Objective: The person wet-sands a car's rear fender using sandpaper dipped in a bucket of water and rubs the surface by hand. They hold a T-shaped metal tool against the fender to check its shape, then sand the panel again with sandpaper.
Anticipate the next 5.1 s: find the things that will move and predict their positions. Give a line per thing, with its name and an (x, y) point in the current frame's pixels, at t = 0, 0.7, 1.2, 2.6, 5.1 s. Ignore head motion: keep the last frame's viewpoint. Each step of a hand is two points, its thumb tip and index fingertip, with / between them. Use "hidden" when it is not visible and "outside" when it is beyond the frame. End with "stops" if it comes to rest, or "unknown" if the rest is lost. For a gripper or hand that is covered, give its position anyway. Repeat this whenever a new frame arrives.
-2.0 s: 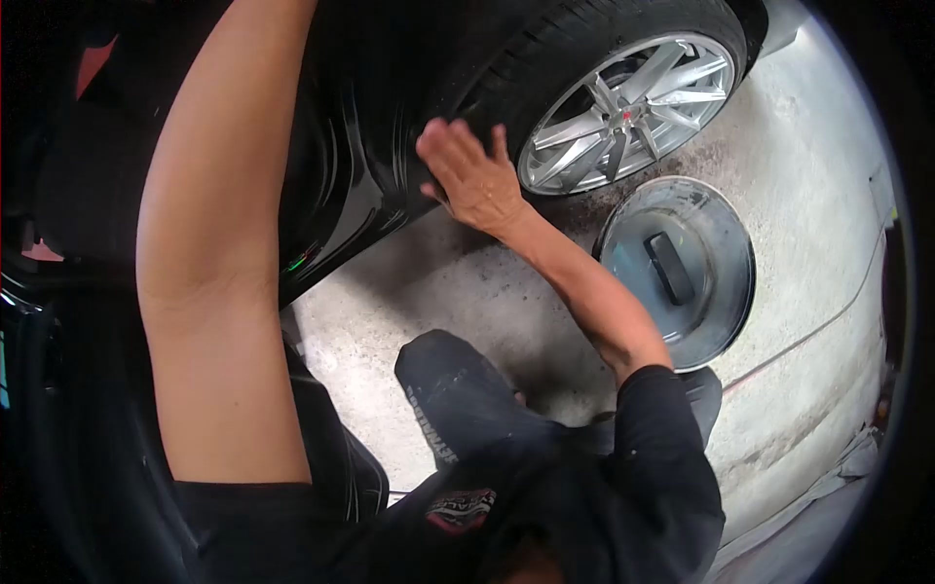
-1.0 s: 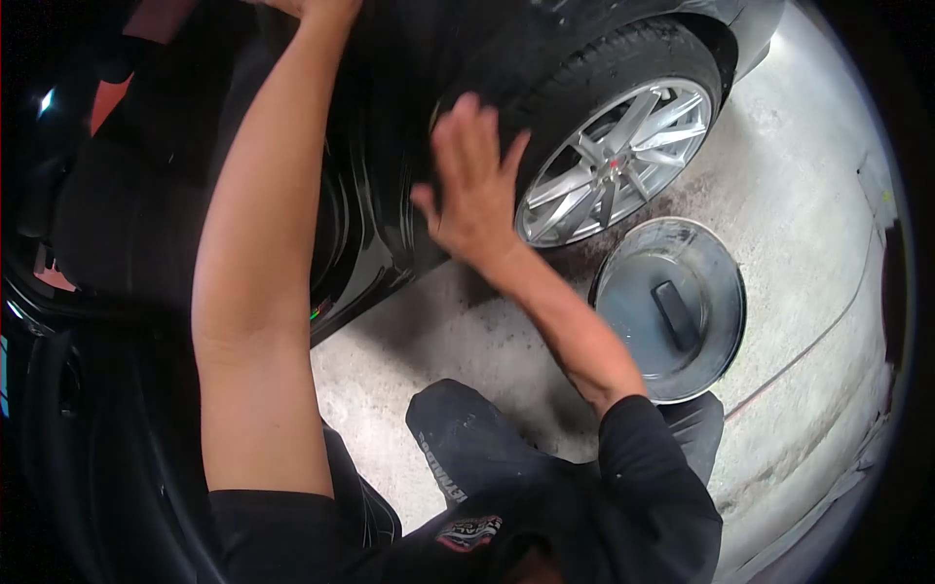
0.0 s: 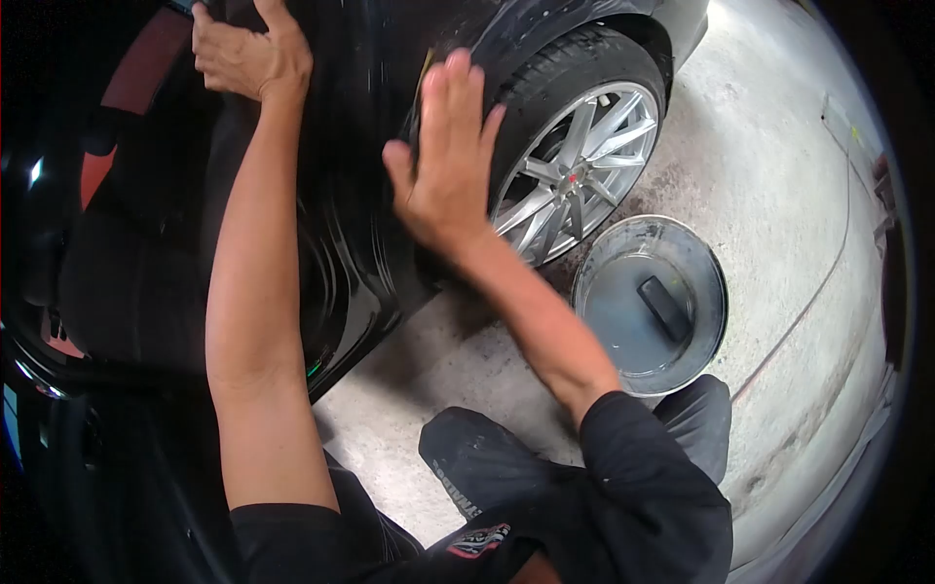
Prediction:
dark folded sandpaper sheet: (435, 99) (491, 75) (433, 183) (430, 240) hidden
right hand: (385, 162)/(426, 82) (422, 140)/(475, 68) (384, 228)/(394, 158) (417, 286)/(399, 252) unknown

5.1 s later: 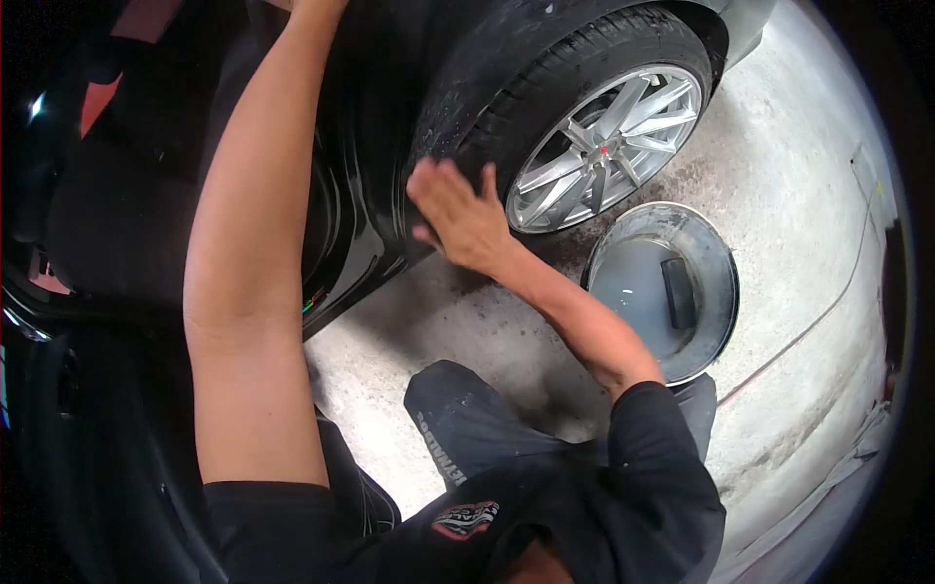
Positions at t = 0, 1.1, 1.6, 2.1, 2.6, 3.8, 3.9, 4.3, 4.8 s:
dark folded sandpaper sheet: hidden (455, 174) (454, 164) (453, 152) (460, 110) (737, 211) (744, 222) (737, 227) (733, 223)

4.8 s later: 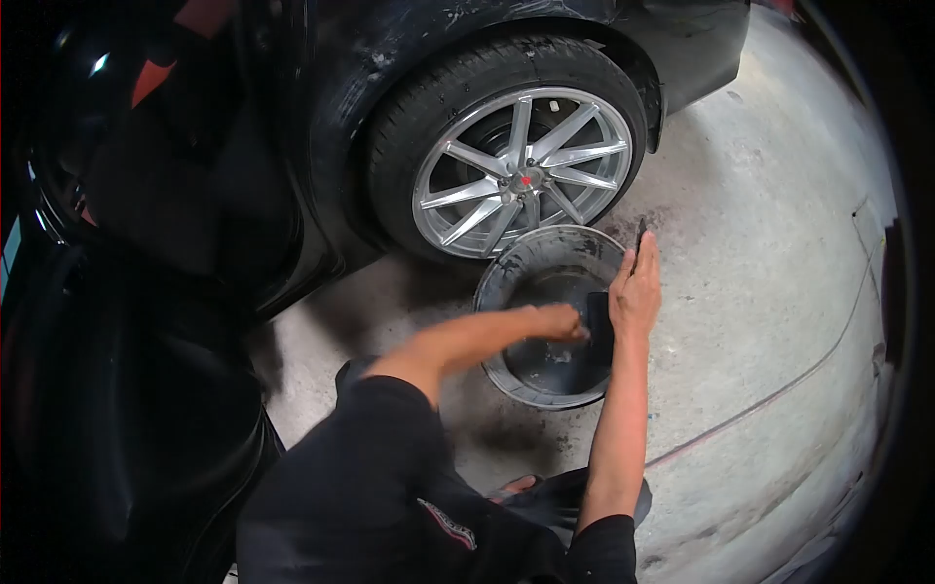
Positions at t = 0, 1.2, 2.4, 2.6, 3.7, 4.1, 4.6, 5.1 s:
dark folded sandpaper sheet: (638, 242) (639, 239) (636, 241) (636, 239) hidden (346, 127) (340, 160) (304, 135)
left hand: (582, 338)/(570, 334) (348, 209)/(343, 148) (399, 258)/(361, 218) (405, 258)/(358, 222) unknown

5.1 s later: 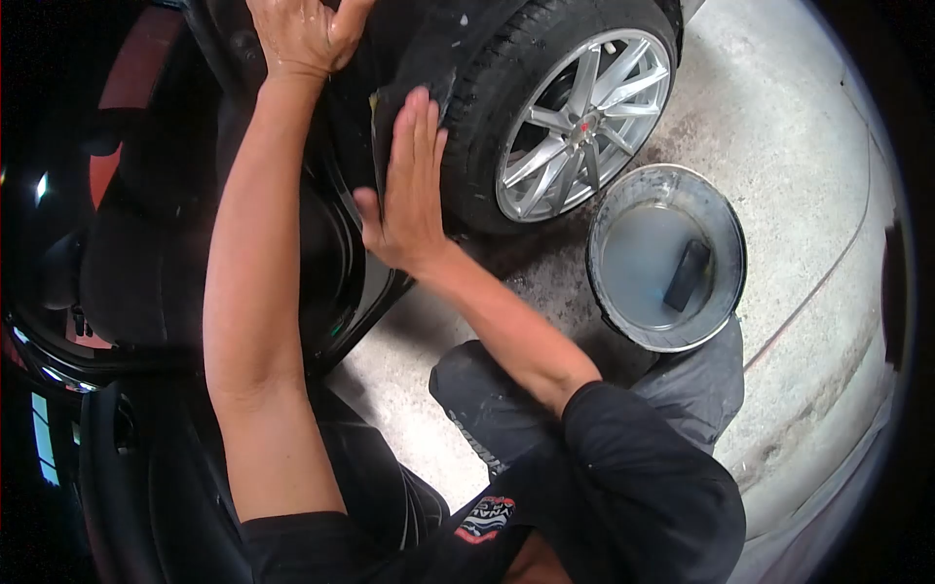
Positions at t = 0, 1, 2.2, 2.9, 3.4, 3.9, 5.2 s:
dark folded sandpaper sheet: (389, 140) (372, 111) (452, 73) (437, 69) (469, 77) (440, 43) (438, 80)
right hand: (349, 192)/(407, 109) (335, 167)/(394, 71) (459, 137)/(443, 45) (454, 130)/(440, 35) (457, 131)/(461, 41) (402, 115)/(457, 26) (406, 116)/(466, 32)

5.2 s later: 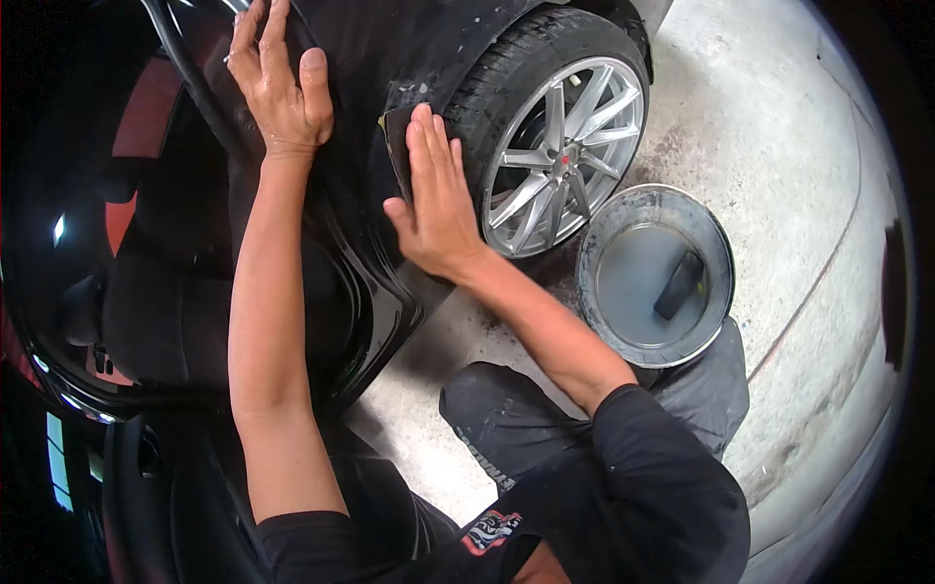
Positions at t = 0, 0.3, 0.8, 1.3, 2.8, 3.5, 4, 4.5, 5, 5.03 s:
dark folded sandpaper sheet: (403, 149) (414, 123) (427, 89) (458, 49) (397, 75) (388, 98) (418, 83) (482, 24) (444, 71) (418, 106)
right hand: (381, 183)/(422, 102) (392, 167)/(434, 84) (396, 131)/(455, 59) (437, 88)/(489, 29) (378, 140)/(407, 54) (372, 157)/(406, 68) (410, 115)/(454, 40) (442, 77)/(499, 18) (420, 100)/(480, 38) (410, 126)/(461, 55)

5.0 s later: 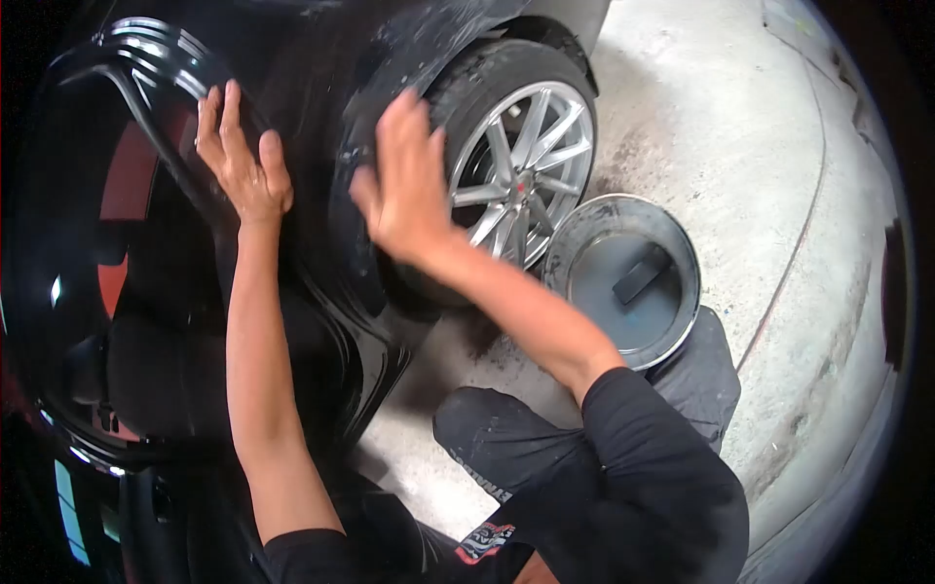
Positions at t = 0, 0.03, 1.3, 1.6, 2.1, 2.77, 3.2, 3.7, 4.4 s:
dark folded sandpaper sheet: (377, 134) (359, 169) (341, 249) (350, 162) (501, 73) (630, 247) (607, 285) hidden hidden
left hand: (271, 127)/(232, 82) (271, 127)/(232, 83) (264, 132)/(232, 87) (260, 134)/(229, 91) (271, 132)/(231, 88) (445, 140)/(423, 64) (398, 279)/(366, 225) (429, 166)/(388, 94) (430, 143)/(404, 61)
right hand: (360, 163)/(403, 98) (356, 188)/(389, 117) (353, 286)/(344, 217) (344, 218)/(359, 149) (499, 119)/(515, 72) (632, 264)/(635, 232) (612, 305)/(605, 285) (619, 321)/(620, 315) (612, 320)/(611, 313)

